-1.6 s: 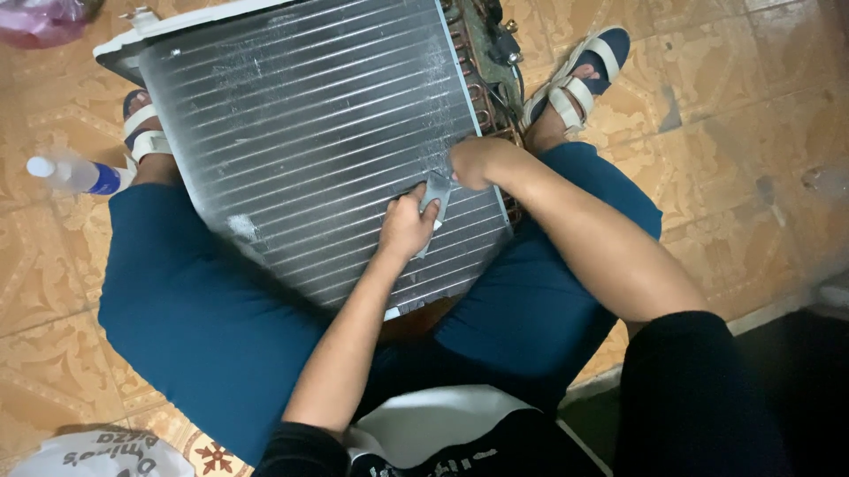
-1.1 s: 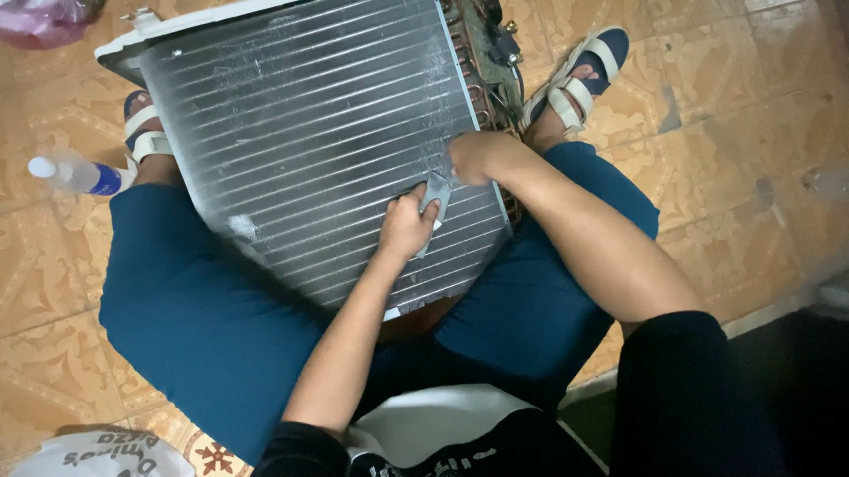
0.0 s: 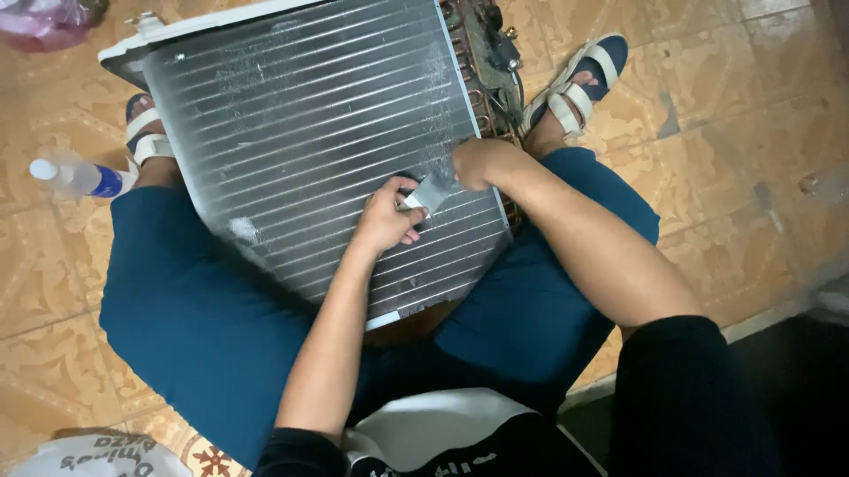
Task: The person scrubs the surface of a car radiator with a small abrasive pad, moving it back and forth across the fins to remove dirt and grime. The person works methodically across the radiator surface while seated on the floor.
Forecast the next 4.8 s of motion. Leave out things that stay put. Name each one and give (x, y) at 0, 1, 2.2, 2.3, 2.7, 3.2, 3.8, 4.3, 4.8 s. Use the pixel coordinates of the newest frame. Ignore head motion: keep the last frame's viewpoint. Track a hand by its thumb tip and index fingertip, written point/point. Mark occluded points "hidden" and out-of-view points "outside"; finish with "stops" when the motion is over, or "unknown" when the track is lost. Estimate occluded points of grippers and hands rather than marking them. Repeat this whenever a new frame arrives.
flat grey metal strip: (423, 197) (423, 190) (409, 181) (410, 180) (411, 180) (416, 185) (397, 184) (407, 180) (409, 181)
curved grey metal strip: (451, 176) (451, 172) (452, 151) (450, 149) (448, 152) (460, 151) (496, 152) (506, 166) (508, 174)
left hand: (421, 213)/(414, 188) (416, 207)/(410, 184) (416, 201)/(397, 175) (419, 204)/(396, 173) (424, 205)/(395, 175) (418, 214)/(399, 187) (406, 205)/(385, 189) (403, 204)/(390, 181) (406, 205)/(392, 178)
right hand: (458, 179)/(474, 176) (455, 179)/(470, 178) (460, 162)/(466, 145) (454, 167)/(462, 141) (452, 175)/(460, 142) (473, 167)/(476, 146) (503, 181)/(498, 140) (513, 176)/(506, 154) (517, 178)/(512, 167)

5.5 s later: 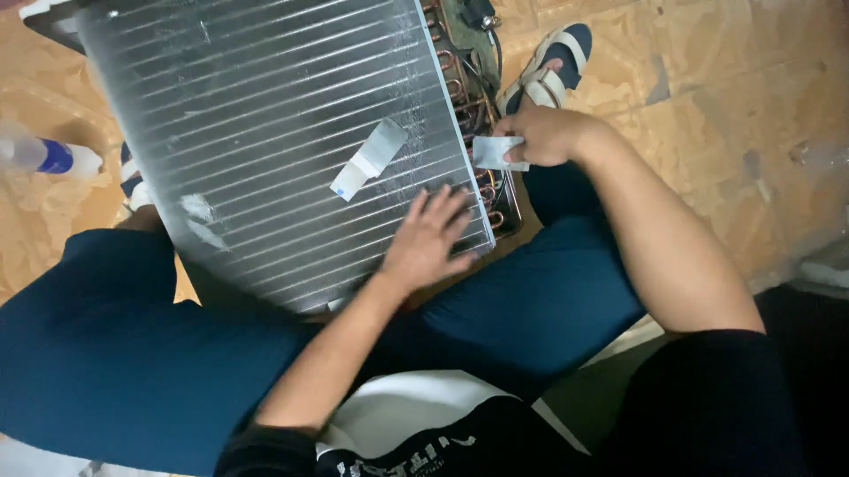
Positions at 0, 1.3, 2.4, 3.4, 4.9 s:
flat grey metal strip: (369, 159) (369, 159) (382, 133) (395, 142) (397, 78)
curved grey metal strip: (499, 152) (489, 163) (448, 95) (438, 108) (451, 49)
left hand: (471, 260)/(472, 216) (458, 266)/(476, 226) (379, 154)/(368, 150) (391, 144)/(388, 144) (396, 91)/(389, 79)
right hand: (508, 157)/(499, 142) (498, 166)/(495, 149) (466, 106)/(457, 86) (452, 118)/(455, 114) (456, 60)/(471, 44)

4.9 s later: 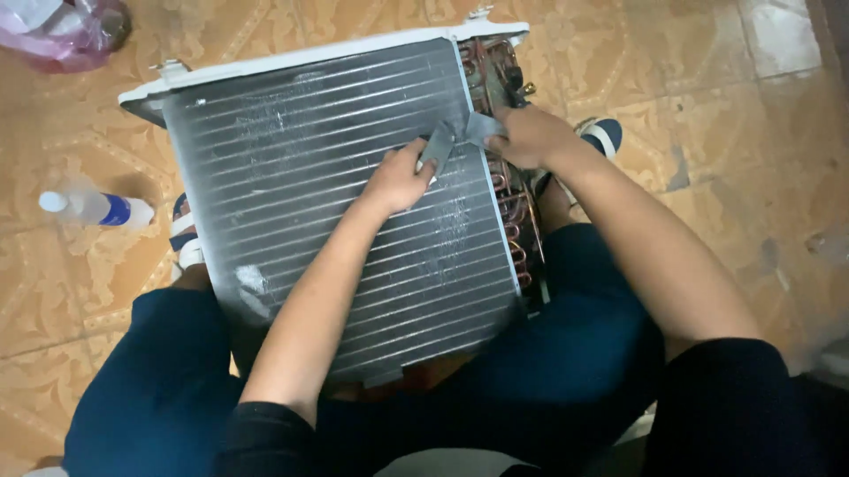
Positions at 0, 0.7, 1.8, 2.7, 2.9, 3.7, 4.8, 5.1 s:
flat grey metal strip: (434, 152) (451, 134) (450, 132) stops
curved grey metal strip: (484, 130) (495, 110) (489, 109) (485, 85) (487, 100) (482, 106) stops
left hand: (433, 165)/(425, 151) (452, 143)/(457, 141) (450, 143)/(446, 136) (448, 142)/(453, 138) (449, 141)/(451, 139) (449, 137)/(443, 126) stops
right hand: (490, 141)/(502, 125) (491, 117)/(510, 120) (486, 116)/(504, 119) (485, 94)/(508, 98) (485, 109)/(511, 114) (486, 116)/(502, 121) (485, 119)/(506, 125) (482, 122)/(503, 126)

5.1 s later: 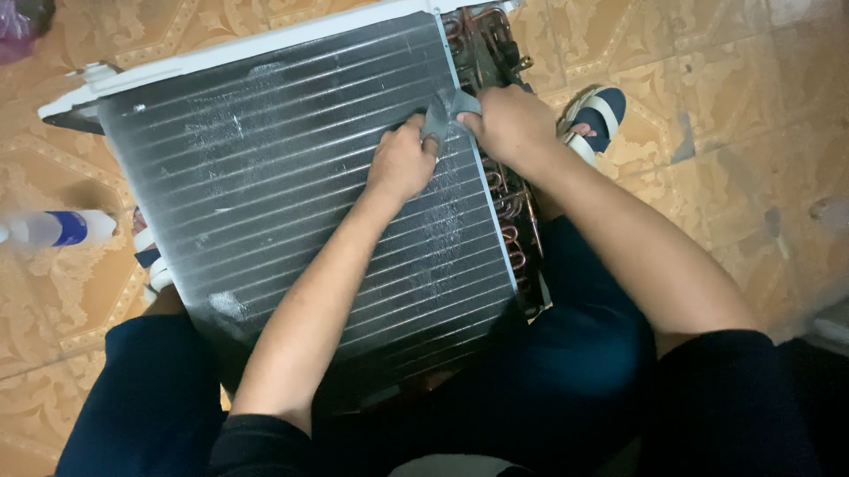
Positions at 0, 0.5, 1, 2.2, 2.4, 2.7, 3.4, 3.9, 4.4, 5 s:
curved grey metal strip: (464, 105) (457, 93) (465, 99) (470, 99) (468, 101) (462, 100) (465, 98) (463, 98) (477, 80) (468, 95)
right hand: (467, 117)/(491, 119) (456, 103)/(481, 107) (468, 111)/(493, 109) (473, 113)/(496, 113) (470, 114)/(493, 112) (463, 112)/(483, 112) (466, 109)/(488, 109) (465, 110)/(487, 110) (477, 93)/(501, 93) (471, 106)/(493, 106)

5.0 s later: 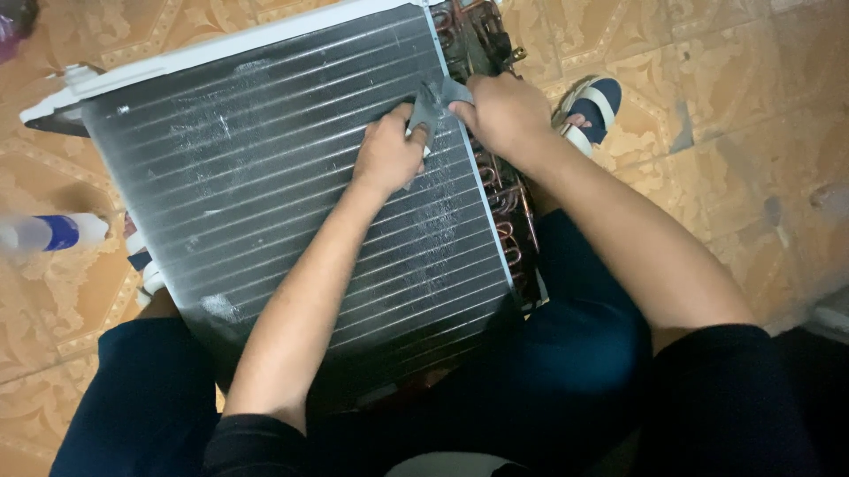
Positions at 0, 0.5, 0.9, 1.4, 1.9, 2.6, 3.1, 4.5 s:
flat grey metal strip: (422, 114) (424, 117) (423, 118) (427, 123) (426, 123) (427, 127) (428, 126) (421, 133)
left hand: (417, 131)/(423, 129) (417, 134)/(417, 120) (416, 135)/(417, 119) (422, 141)/(427, 134) (421, 141)/(423, 138) (427, 144)/(424, 133) (425, 141)/(418, 125) (415, 146)/(419, 137)
right hand: (459, 105)/(482, 104) (456, 108)/(476, 107) (448, 94)/(471, 92) (464, 111)/(484, 110) (462, 114)/(483, 111) (459, 118)/(481, 121) (464, 115)/(482, 119) (463, 121)/(474, 122)

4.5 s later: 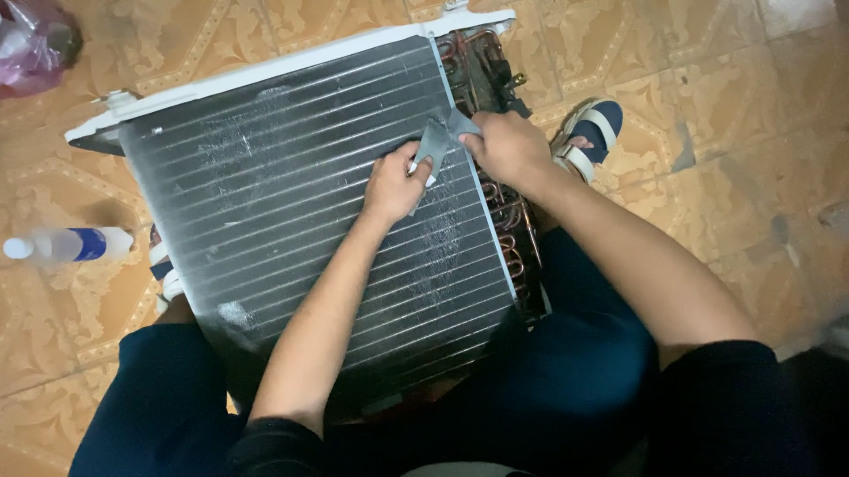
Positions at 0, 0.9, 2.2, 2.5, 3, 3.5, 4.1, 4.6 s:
flat grey metal strip: (430, 150) (438, 144) (435, 144) (436, 143) (434, 145) (442, 150) (386, 154) (366, 331)
curved grey metal strip: (463, 126) (463, 125) (466, 123) (465, 122) (460, 100) (490, 138) (508, 167) (455, 316)
left hand: (424, 162)/(428, 153) (438, 162)/(431, 146) (436, 161)/(427, 143) (438, 160)/(429, 143) (430, 162)/(427, 143) (440, 163)/(434, 150) (380, 167)/(373, 142) (333, 359)/(355, 325)
right hand: (469, 138)/(479, 139) (469, 140)/(482, 138) (472, 137)/(483, 135) (472, 138)/(483, 135) (466, 109)/(479, 113) (485, 173)/(503, 131) (513, 204)/(513, 150) (460, 354)/(477, 318)

